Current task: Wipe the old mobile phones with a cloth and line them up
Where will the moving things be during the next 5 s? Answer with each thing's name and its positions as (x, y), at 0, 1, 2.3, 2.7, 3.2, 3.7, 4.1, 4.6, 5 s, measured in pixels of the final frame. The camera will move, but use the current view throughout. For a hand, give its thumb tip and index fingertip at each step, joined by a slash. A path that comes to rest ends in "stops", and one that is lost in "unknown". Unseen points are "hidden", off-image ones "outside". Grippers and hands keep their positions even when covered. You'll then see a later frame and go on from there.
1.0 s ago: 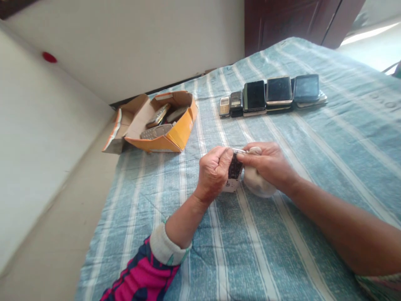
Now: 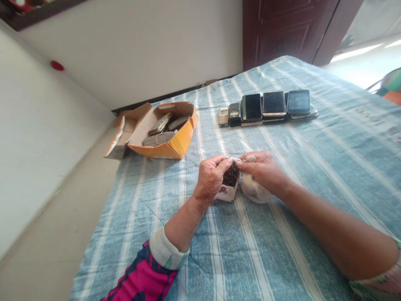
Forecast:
white keypad phone: (229, 180) (228, 177) (226, 182) (227, 185) (227, 180) (226, 170) (225, 171) (226, 158) (226, 168)
white cloth: (254, 186) (256, 184) (257, 185) (255, 188) (257, 185) (258, 171) (233, 154) (223, 173) (232, 159)
left hand: (234, 159)/(235, 166) (224, 155)/(235, 160) (228, 160)/(233, 163) (230, 161)/(231, 171) (227, 157)/(230, 165) (220, 156)/(240, 167) (220, 154)/(239, 163) (220, 154)/(229, 160) (215, 150)/(236, 160)
right hand: (234, 161)/(246, 171) (235, 161)/(233, 164) (232, 164)/(242, 176) (233, 165)/(250, 177) (234, 161)/(246, 173) (249, 137)/(248, 150) (241, 156)/(232, 151) (227, 177)/(216, 173) (237, 163)/(231, 167)

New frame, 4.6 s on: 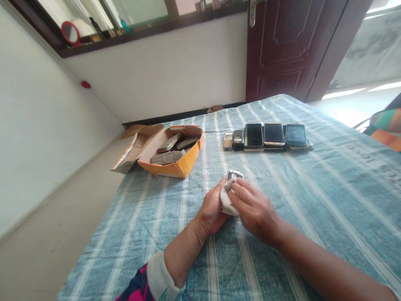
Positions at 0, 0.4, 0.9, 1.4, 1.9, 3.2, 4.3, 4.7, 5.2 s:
white keypad phone: (232, 182) (231, 193) (238, 197) (237, 199) (234, 194) (225, 181) (222, 181) (226, 184) (219, 183)
white cloth: (229, 198) (238, 185) (245, 174) (242, 177) (248, 178) (233, 191) (225, 204) (242, 184) (232, 198)
left hand: (226, 178)/(234, 184) (222, 174)/(241, 185) (228, 179)/(249, 189) (228, 178)/(249, 193) (226, 176)/(242, 190) (220, 171)/(231, 175) (216, 170)/(231, 173) (221, 172)/(235, 172) (213, 171)/(226, 171)
right hand: (233, 203)/(223, 198) (243, 189)/(236, 192) (246, 183)/(238, 181) (244, 183)/(237, 183) (250, 177)/(242, 181) (237, 192)/(227, 192) (229, 203)/(221, 204) (242, 182)/(233, 182) (234, 198)/(223, 201)

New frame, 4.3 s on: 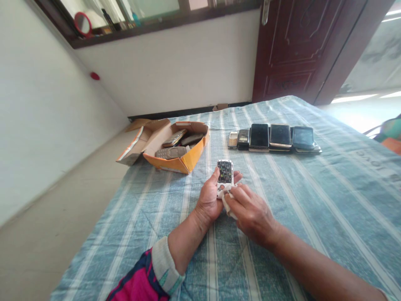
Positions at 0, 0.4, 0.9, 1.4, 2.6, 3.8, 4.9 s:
white keypad phone: (225, 179) (229, 182) (222, 180) (228, 186) (233, 187) (234, 180) (232, 170)
white cloth: (227, 201) (245, 183) (234, 196) (249, 175) (248, 178) (248, 176) (244, 173)
left hand: (219, 168)/(234, 172) (224, 170)/(239, 171) (217, 169)/(229, 169) (225, 171)/(232, 178) (237, 181)/(237, 172) (233, 187)/(234, 170) (234, 172)/(236, 173)
right hand: (231, 201)/(223, 201) (245, 181)/(236, 180) (236, 196)/(225, 198) (248, 176)/(240, 170) (251, 177)/(241, 177) (252, 175)/(242, 176) (247, 173)/(237, 169)

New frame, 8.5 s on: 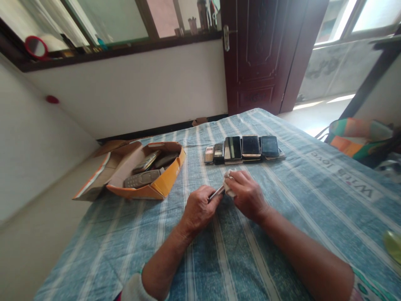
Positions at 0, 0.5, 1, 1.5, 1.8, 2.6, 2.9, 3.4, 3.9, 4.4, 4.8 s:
white cloth: (229, 186) (235, 183) (231, 190) (226, 195) (223, 200) (218, 200) (217, 200) (224, 192) (232, 183) (226, 190) (228, 188)
left hand: (220, 194)/(219, 199) (223, 201)/(221, 205) (226, 207)/(221, 199) (223, 210)/(218, 183) (225, 207)/(218, 181) (221, 203)/(213, 174) (217, 202)/(214, 173) (221, 202)/(213, 172) (220, 200)/(216, 175) stops
right hand: (230, 183)/(224, 185) (237, 180)/(230, 184) (234, 189)/(232, 196) (226, 195)/(227, 200) (225, 198)/(224, 203) (219, 199)/(215, 204) (215, 201)/(215, 206) (224, 190)/(224, 195) (234, 182)/(232, 187) (227, 190)/(226, 194) (229, 189)/(228, 192)

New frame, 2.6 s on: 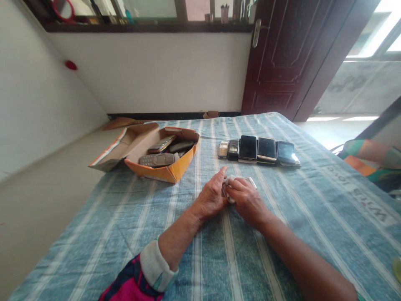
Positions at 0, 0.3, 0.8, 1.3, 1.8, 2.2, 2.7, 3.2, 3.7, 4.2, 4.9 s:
white keypad phone: (233, 186) (236, 186) (231, 188) (236, 185) (232, 187) (233, 185) (232, 186) (236, 183) (235, 185) (221, 178) (211, 168)
white cloth: (229, 192) (228, 193) (235, 186) (243, 179) (236, 185) (239, 184) (239, 181) (262, 177) (250, 182) (250, 185) (249, 188)
left hand: (231, 196)/(228, 167) (227, 195)/(229, 167) (231, 195)/(229, 165) (230, 194)/(231, 168) (230, 192)/(231, 169) (229, 194)/(230, 171) (228, 193)/(229, 172) (227, 194)/(229, 175) (227, 196)/(232, 182) (214, 191)/(217, 181) (213, 181)/(209, 174)
right hand: (230, 192)/(225, 196) (226, 194)/(224, 198) (236, 185)/(234, 190) (246, 179)/(242, 183) (238, 185)/(236, 189) (240, 185)/(238, 188) (241, 183)/(240, 188) (266, 177)/(256, 177) (256, 182)/(246, 184) (256, 188)/(244, 185) (255, 191)/(244, 186)

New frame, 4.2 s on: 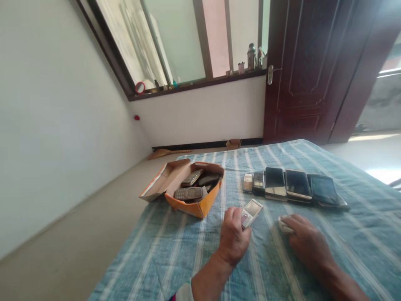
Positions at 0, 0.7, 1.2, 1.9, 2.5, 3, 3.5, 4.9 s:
white keypad phone: (251, 213) (239, 200) stops
white cloth: (285, 225) (284, 228) (283, 228) (283, 225) (284, 229) (283, 234) (281, 238) (258, 227)
dark grey phone: (209, 179) (209, 179) (211, 179) (210, 172) (181, 198) (170, 216) (158, 237) (254, 224)
left hand: (245, 229)/(247, 218) (242, 216)/(237, 208) (207, 180)/(211, 176) (206, 179)/(209, 171) (177, 209)/(179, 197) unknown

